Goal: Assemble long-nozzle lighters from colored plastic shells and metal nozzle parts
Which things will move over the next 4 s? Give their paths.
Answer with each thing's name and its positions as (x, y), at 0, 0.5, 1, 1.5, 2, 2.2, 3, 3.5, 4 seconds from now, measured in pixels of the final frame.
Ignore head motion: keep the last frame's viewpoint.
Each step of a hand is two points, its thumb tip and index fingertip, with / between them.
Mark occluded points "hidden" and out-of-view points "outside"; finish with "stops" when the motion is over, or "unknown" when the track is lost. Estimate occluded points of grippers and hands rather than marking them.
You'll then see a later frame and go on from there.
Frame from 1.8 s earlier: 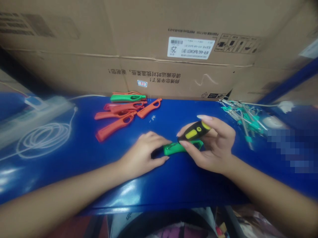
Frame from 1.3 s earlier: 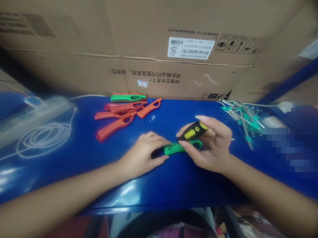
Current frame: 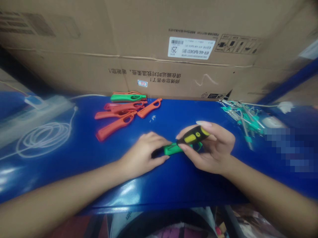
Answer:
green long-nozzle lighter: (179, 148) (179, 148) (179, 148) (186, 146) stops
black and yellow screwdriver: (191, 136) (190, 136) (188, 134) (185, 122) (199, 127) (193, 123) (202, 129) (193, 125) (201, 129)
left hand: (169, 157)/(173, 148) (169, 156)/(172, 148) (169, 157)/(173, 147) (175, 157)/(177, 146) (178, 155)/(182, 144) stops
right hand: (181, 148)/(202, 124) (180, 149)/(201, 122) (181, 149)/(194, 121) (183, 128)/(182, 105) (190, 133)/(184, 116) (196, 126)/(185, 100) (193, 129)/(190, 116) (205, 122)/(188, 106) (195, 134)/(192, 117)

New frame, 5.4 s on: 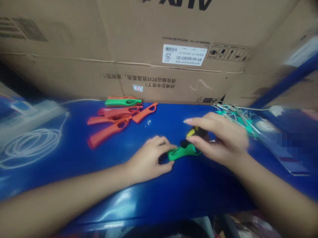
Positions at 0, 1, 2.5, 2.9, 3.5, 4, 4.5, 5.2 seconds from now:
right hand: (190, 138)/(182, 124) (186, 135)/(179, 117) (182, 139)/(180, 121) (186, 136)/(180, 120) (187, 136)/(180, 128) (188, 136)/(180, 121) (198, 131)/(178, 116) (194, 134)/(179, 120)

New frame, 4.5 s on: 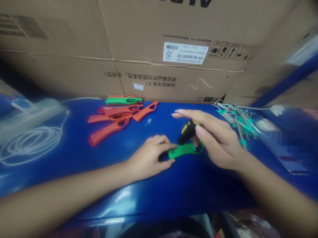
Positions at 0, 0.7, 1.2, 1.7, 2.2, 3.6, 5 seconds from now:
black and yellow screwdriver: (187, 132) (186, 133) (186, 135) (185, 134) (180, 136) (184, 134) (183, 136)
right hand: (198, 129)/(178, 115) (194, 132)/(179, 118) (194, 134)/(177, 117) (186, 135)/(177, 121) (189, 137)/(171, 122) (186, 135)/(174, 121) (193, 135)/(175, 117)

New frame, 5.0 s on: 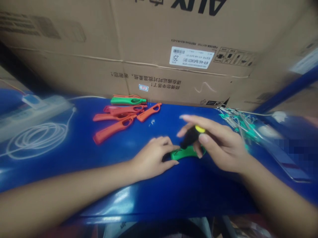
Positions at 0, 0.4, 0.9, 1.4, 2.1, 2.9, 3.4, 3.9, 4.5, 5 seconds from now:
green long-nozzle lighter: (186, 153) (187, 152) (186, 153) (186, 152) (186, 152) (191, 152) (187, 139) (182, 108) (173, 105) (173, 105)
black and yellow screwdriver: (190, 137) hidden hidden hidden hidden hidden (242, 109) (249, 107) (228, 126) (229, 125)
left hand: (178, 162)/(181, 152) (178, 162)/(181, 151) (179, 162)/(181, 151) (179, 162)/(180, 151) (178, 162)/(180, 152) (175, 160)/(180, 148) (174, 138)/(177, 136) (174, 111)/(174, 105) (162, 104)/(160, 101) (150, 114)/(147, 108)
right hand: (200, 137)/(183, 118) (195, 140)/(180, 122) (190, 140)/(185, 128) (197, 140)/(181, 122) (190, 144)/(177, 128) (212, 115)/(203, 105) (224, 110)/(221, 109) (233, 108)/(228, 109) (221, 132)/(212, 128) (208, 131)/(203, 124)

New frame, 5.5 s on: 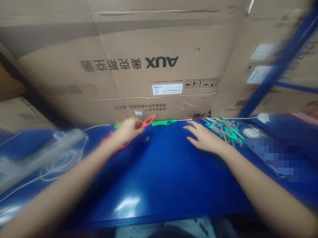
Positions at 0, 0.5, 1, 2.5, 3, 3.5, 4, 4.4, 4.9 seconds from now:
red lighter shell cover half: (145, 123) (158, 153) (158, 144) (160, 152) (161, 151) (155, 151) (152, 148) stops
red lighter shell base half: (145, 124) (159, 156) (159, 151) (164, 168) (165, 165) (158, 165) (156, 163) stops
metal nozzle with white wire: hidden hidden hidden hidden (229, 144) (212, 129) (173, 148) stops
left hand: (143, 129)/(144, 127) (156, 159)/(160, 149) (154, 157)/(157, 143) (157, 170)/(163, 162) (156, 162)/(161, 160) (145, 162)/(148, 163) (150, 153)/(152, 144) (152, 155)/(152, 147) (150, 154)/(154, 147)
right hand: (188, 137)/(184, 129) (174, 157)/(174, 158) (175, 142)/(176, 145) (173, 160)/(175, 160) (224, 139)/(230, 140) (211, 125)/(214, 126) (172, 151)/(168, 149) (171, 153)/(165, 148) (172, 151)/(170, 150)

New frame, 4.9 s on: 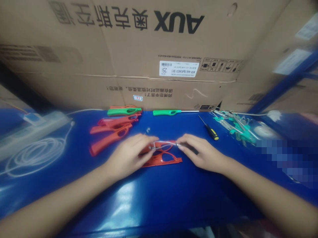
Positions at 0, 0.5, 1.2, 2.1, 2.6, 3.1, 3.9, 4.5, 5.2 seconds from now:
metal nozzle with white wire: (180, 145) (181, 146) (181, 154) (181, 159) stops
left hand: (152, 150)/(157, 142) (156, 158)/(163, 147) (154, 152)/(161, 145) (156, 158)/(163, 156) (158, 169)/(164, 160) (160, 164)/(162, 160) (159, 163)/(166, 155) (158, 159)/(162, 158) (161, 162)/(166, 160)
right hand: (181, 148)/(177, 147) (183, 148)/(178, 151) (182, 156)/(181, 156) (184, 159)/(182, 162) (177, 164)/(175, 162) (179, 164)/(179, 164) (179, 163)/(179, 163) (176, 167)/(179, 165) (174, 162)/(171, 157)

